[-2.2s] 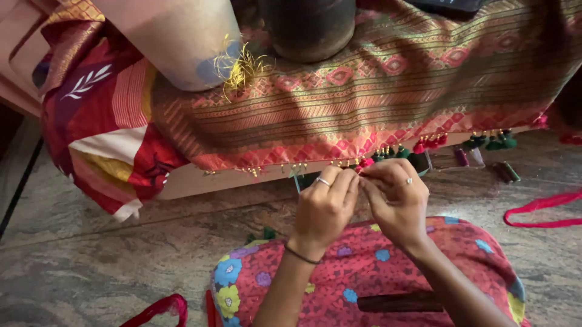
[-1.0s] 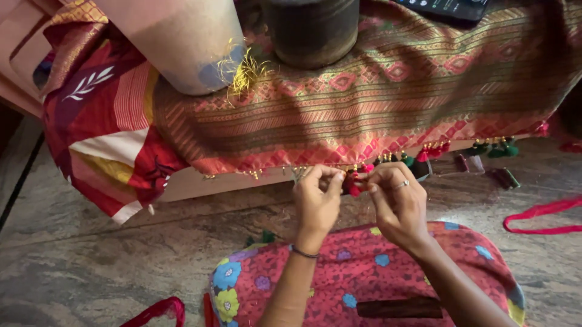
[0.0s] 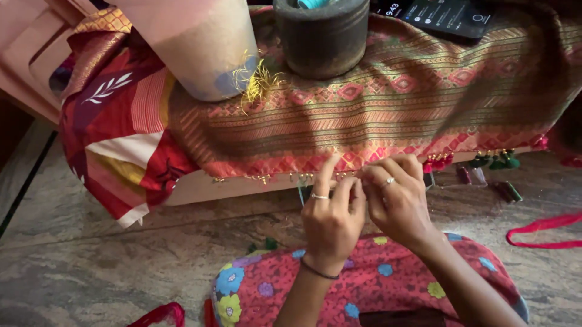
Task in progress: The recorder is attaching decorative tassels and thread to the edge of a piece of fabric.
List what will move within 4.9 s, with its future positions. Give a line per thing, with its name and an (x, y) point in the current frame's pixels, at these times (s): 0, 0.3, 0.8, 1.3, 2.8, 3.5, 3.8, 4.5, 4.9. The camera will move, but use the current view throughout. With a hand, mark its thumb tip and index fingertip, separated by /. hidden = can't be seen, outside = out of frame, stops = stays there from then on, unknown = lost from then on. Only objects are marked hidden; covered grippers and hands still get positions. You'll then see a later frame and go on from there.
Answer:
large black-handled scissors: hidden hidden hidden hidden (435, 279) (427, 248) (427, 246) (446, 238) (453, 215)
short red thread bundle: (367, 195) (364, 199) (374, 191) (368, 196) (345, 182) (347, 194) (347, 188) (353, 185) (353, 199)
left hand: (356, 182)/(353, 178) (354, 182)/(352, 182) (348, 175)/(371, 180) (356, 172)/(364, 182) (335, 182)/(337, 183) (338, 189)/(338, 190) (339, 188)/(338, 189) (349, 173)/(353, 171) (351, 184)/(358, 187)
right hand: (365, 179)/(362, 173) (366, 192)/(365, 184) (388, 167)/(383, 167) (379, 174)/(376, 173) (453, 319)/(449, 306) (438, 274)/(449, 282) (439, 273)/(452, 281) (465, 274)/(468, 273) (474, 259)/(482, 234)

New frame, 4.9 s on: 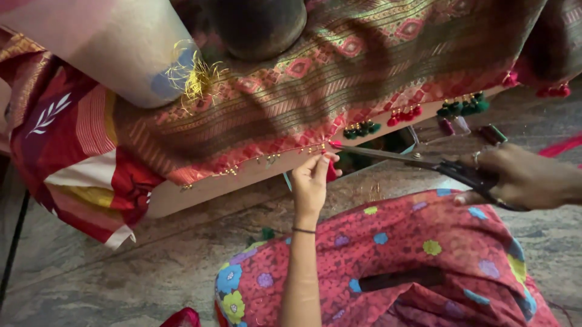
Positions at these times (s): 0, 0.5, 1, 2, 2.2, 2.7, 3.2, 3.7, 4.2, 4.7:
large black-handled scissors: (432, 164) (415, 162) (411, 161) hidden hidden hidden hidden hidden hidden hidden
short red thread bundle: (331, 171) (333, 185) (335, 183) (333, 198) (332, 200) (386, 249) (371, 227) (377, 240) hidden hidden
left hand: (325, 156)/(334, 158) (328, 173)/(341, 172) (331, 171)/(342, 172) (320, 186)/(329, 182) (318, 189)/(327, 183) (311, 179)/(308, 185) (312, 158)/(307, 150) (309, 160)/(314, 161) (302, 169)/(307, 166) (307, 168)/(309, 168)
right hand: (458, 204)/(464, 178) (448, 205)/(446, 158) (442, 199)/(445, 172) (414, 292)/(413, 272) (347, 220)/(343, 206) (421, 277)/(410, 255) (383, 248)/(374, 246) (394, 262)/(389, 263) (354, 196)/(344, 189) (322, 168)/(316, 162)

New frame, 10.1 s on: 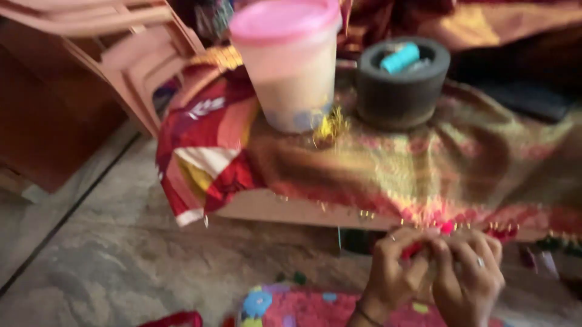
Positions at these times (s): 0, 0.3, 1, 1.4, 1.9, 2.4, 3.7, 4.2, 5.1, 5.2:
short red thread bundle: (414, 249) (423, 257) (407, 248) (404, 255) (399, 252) (403, 246) (399, 247) (407, 245) (405, 241) (404, 241)
left hand: (426, 248)/(433, 235) (416, 232)/(425, 226) (405, 222)/(418, 219) (399, 232)/(411, 235) (398, 226)/(412, 230) (401, 234)/(418, 234) (396, 251)/(389, 248) (386, 232)/(391, 231) (399, 241)/(394, 240) (395, 244)/(392, 244)
right hand: (442, 238)/(443, 242) (424, 224)/(424, 211) (420, 215)/(419, 204) (419, 211)/(417, 206) (412, 211)/(413, 208) (422, 198)/(424, 195) (401, 235)/(390, 234) (409, 251)/(398, 255) (405, 250)/(395, 247) (405, 251)/(395, 249)

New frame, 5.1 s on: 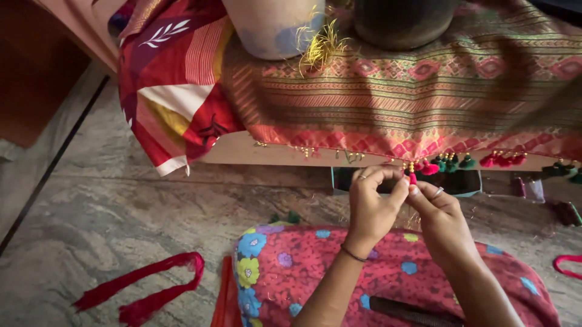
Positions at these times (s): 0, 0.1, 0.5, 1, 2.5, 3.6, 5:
dark brown comb: (415, 313) (415, 313) (415, 313) (415, 313) (415, 313) (442, 310) (483, 215)
left hand: (405, 181)/(400, 179) (402, 185)/(398, 184) (405, 169)/(405, 173) (405, 168)/(421, 171) (411, 185)/(408, 173) (401, 164)/(411, 165) (410, 173)/(420, 174)
right hand: (411, 189)/(399, 186) (411, 190)/(399, 188) (417, 189)/(402, 189) (428, 211)/(414, 212) (414, 182)/(404, 181) (426, 288)/(411, 274) (457, 208)/(437, 201)

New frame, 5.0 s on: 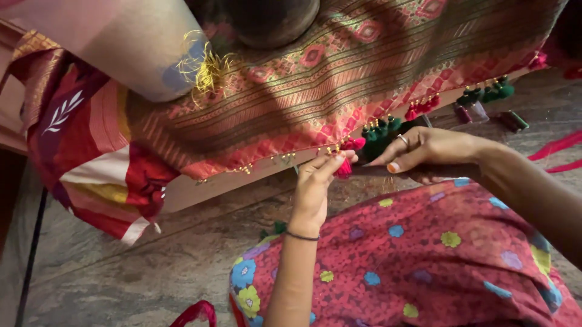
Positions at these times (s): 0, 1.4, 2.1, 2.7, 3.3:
dark brown comb: (414, 170) (404, 235) stops
short red thread bundle: (343, 168) (359, 163) (333, 160) stops
left hand: (339, 156)/(349, 154) (354, 159)/(362, 155) (335, 161)/(341, 162) (335, 163)/(337, 164) (331, 163)/(335, 164)
right hand: (392, 172)/(376, 171) (361, 172)/(351, 170) (247, 92)/(231, 85) (252, 84)/(240, 76) (249, 90)/(245, 85)

